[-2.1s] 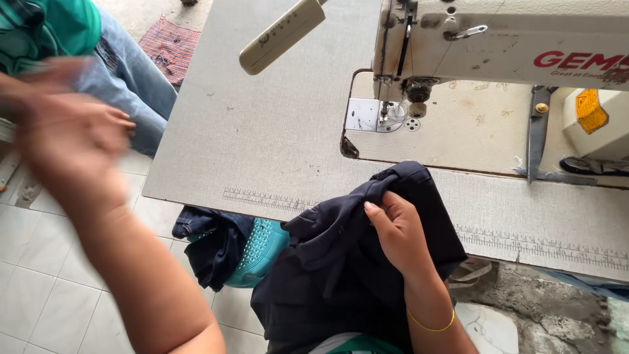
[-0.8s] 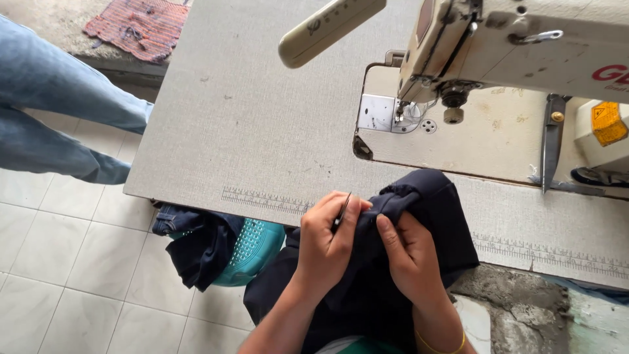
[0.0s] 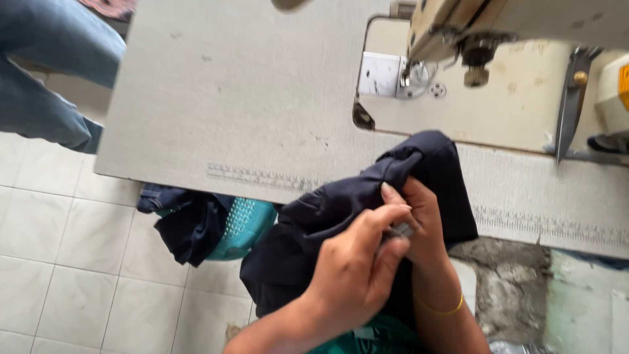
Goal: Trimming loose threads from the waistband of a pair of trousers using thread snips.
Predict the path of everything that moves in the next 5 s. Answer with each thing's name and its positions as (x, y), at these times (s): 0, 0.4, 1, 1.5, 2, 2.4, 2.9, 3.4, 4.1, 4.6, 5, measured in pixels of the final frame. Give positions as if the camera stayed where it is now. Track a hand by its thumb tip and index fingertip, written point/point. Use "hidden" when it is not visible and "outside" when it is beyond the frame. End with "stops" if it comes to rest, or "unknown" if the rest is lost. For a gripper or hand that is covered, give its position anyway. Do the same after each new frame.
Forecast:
navy blue trousers: (349, 211) (377, 201) (372, 202) (375, 193) (376, 194) (377, 198) (371, 218) (375, 218) (375, 201) (374, 199) (374, 194)
black thread snips: (396, 232) (370, 202) (367, 202) (372, 197) (373, 195) (341, 204) (354, 190) (360, 191) (371, 202) (373, 197) (373, 192)
left hand: (401, 242)/(405, 212) (376, 208)/(368, 191) (369, 203)/(363, 194) (371, 199)/(367, 196) (372, 199)/(370, 196) (371, 200)/(350, 184) (355, 183)/(359, 181) (359, 187)/(363, 179) (370, 208)/(366, 189) (371, 201)/(368, 187) (370, 194)/(369, 184)
right hand: (384, 187)/(382, 201) (388, 193)/(376, 184) (385, 199)/(373, 191) (388, 201)/(378, 200) (389, 202)/(380, 199) (386, 203)/(376, 191) (383, 202)/(375, 200) (388, 196)/(376, 193) (387, 198)/(375, 197) (389, 198)/(377, 197) (386, 198)/(376, 203)

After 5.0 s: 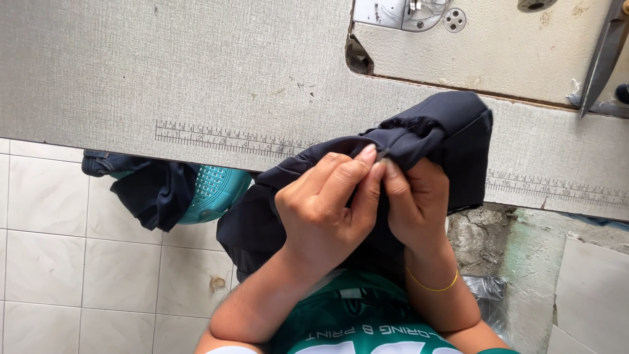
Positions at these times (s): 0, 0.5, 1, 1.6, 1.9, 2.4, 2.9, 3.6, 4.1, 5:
navy blue trousers: (374, 157) (374, 201) (375, 201) (377, 199) (381, 200) (380, 209) (384, 219) (380, 197) (371, 183) (369, 184)
black thread snips: (379, 159) (354, 166) (351, 161) (352, 157) (355, 173) (366, 176) (372, 181) (360, 152) (391, 171) (392, 166)
left hand: (376, 163)/(375, 150) (376, 160)/(371, 155) (377, 149)/(370, 160) (377, 143)/(373, 148) (389, 173)/(362, 126) (383, 173)/(367, 138) (369, 177)/(379, 163) (377, 171)/(353, 110) (394, 178)/(385, 158) (396, 167)/(387, 158)
right hand: (389, 163)/(375, 168) (385, 168)/(368, 165) (394, 178)/(397, 201) (391, 162)/(390, 190) (389, 154)/(376, 162) (389, 168)/(372, 161) (390, 177)/(370, 174) (413, 145)/(387, 164) (403, 161)/(385, 162) (402, 164)/(389, 176)

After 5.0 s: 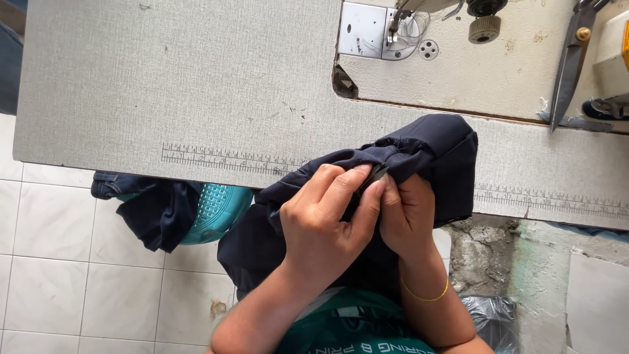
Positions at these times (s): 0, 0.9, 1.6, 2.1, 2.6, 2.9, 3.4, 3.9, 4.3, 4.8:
navy blue trousers: (359, 197) (368, 214) (383, 227) (357, 191) (371, 197) (374, 194) (377, 191) (382, 222) (382, 222) (390, 226)
black thread snips: (374, 177) (349, 171) (370, 193) (380, 210) (380, 196) (384, 195) (388, 187) (345, 173) (372, 181) (385, 195)
left hand: (377, 178)/(368, 169) (375, 168)/(361, 174) (368, 191)/(383, 178) (381, 230)/(378, 187) (378, 202)/(373, 185) (381, 200)/(377, 186) (386, 190)/(381, 183) (380, 180)/(362, 163) (373, 184)/(377, 178) (370, 196)/(387, 182)
right hand: (387, 177)/(376, 189) (386, 177)/(371, 180) (408, 182)/(397, 201) (403, 181)/(396, 197) (405, 189)/(400, 207) (406, 189)/(399, 207) (403, 192)/(397, 211) (399, 199)/(388, 181) (400, 201)/(384, 183) (413, 186)/(396, 204)

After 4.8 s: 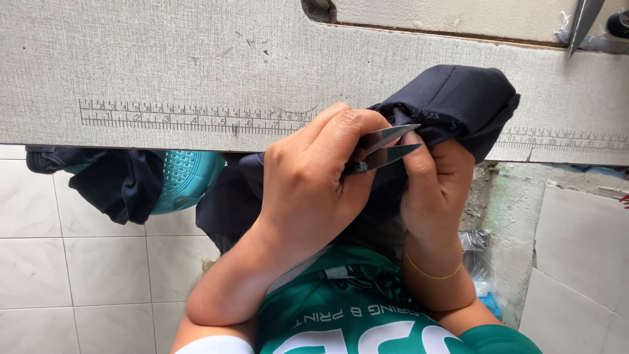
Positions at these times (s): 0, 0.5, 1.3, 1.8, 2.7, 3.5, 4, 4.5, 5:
navy blue trousers: (383, 187) (353, 146) (373, 134) (375, 130) (383, 166) (373, 133) (372, 128) (373, 127) (380, 166)
black thread snips: (378, 149) (393, 193) (378, 145) (388, 133) (375, 124) (384, 143) (391, 134) (389, 123) (330, 136)
left hand: (359, 152)/(381, 133) (395, 224)/(393, 162) (374, 156)/(367, 135) (388, 143)/(376, 130) (357, 120)/(375, 119) (379, 157)/(370, 130) (387, 145)/(378, 126) (392, 129)/(376, 122) (380, 134)/(353, 114)
right hand: (411, 134)/(389, 158) (399, 135)/(382, 138) (404, 143)/(387, 145) (406, 146)/(391, 151) (402, 149)/(386, 147) (405, 148)/(389, 142) (402, 141)/(387, 141) (397, 138)/(375, 144) (393, 143)/(376, 131)

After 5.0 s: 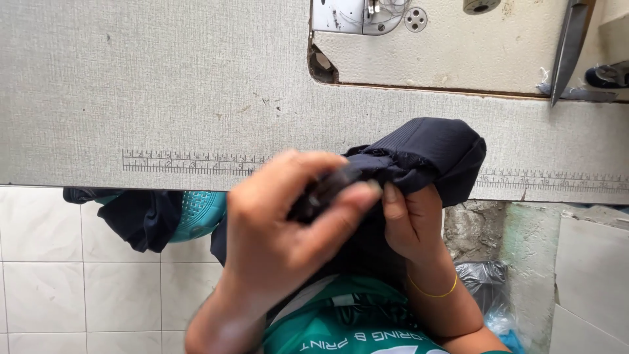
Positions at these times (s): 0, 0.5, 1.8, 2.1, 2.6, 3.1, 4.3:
navy blue trousers: (378, 206) (387, 221) (372, 221) (375, 219) (375, 225) (362, 225) (371, 219)
black thread snips: (326, 192) (380, 184) (368, 165) (363, 168) (369, 175) (341, 171) (351, 166)
left hand: (368, 191)/(345, 173) (371, 191)/(371, 180) (368, 159)/(368, 148) (374, 155)/(372, 155) (372, 169)/(372, 160) (372, 166)/(348, 158) (369, 156)/(356, 149)
right hand: (389, 186)/(374, 175) (406, 181)/(386, 190) (383, 167)/(368, 179) (390, 165)/(381, 189) (389, 171)/(375, 195) (372, 170)/(373, 200) (384, 165)/(366, 176)

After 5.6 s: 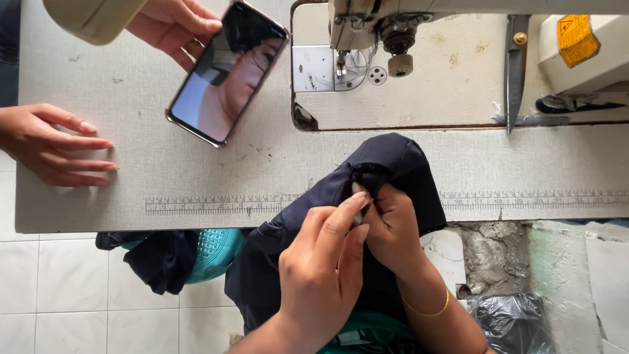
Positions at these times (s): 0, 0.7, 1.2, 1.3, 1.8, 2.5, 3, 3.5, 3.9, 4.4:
navy blue trousers: (344, 211) (341, 215) (339, 217) (340, 216) (343, 218) (350, 231) (344, 230) (351, 232) (343, 213) (346, 219)
black thread snips: (358, 218) (344, 199) (344, 194) (344, 193) (346, 190) (327, 196) (314, 188) (325, 191) (347, 218) (347, 205)
left hand: (358, 228)/(360, 196) (347, 209)/(335, 190) (343, 201)/(338, 190) (343, 199)/(338, 188) (347, 195)/(339, 190) (341, 190)/(334, 193) (324, 176)/(321, 187) (329, 180)/(326, 184) (353, 232)/(344, 202) (350, 212)/(337, 196)
right hand: (357, 191)/(359, 210) (361, 193)/(362, 217) (360, 195)/(364, 222) (360, 195)/(366, 222) (361, 195)/(370, 221) (360, 203)/(366, 225) (365, 202)/(384, 234) (364, 192)/(357, 208) (368, 187)/(373, 216) (368, 194)/(368, 224)

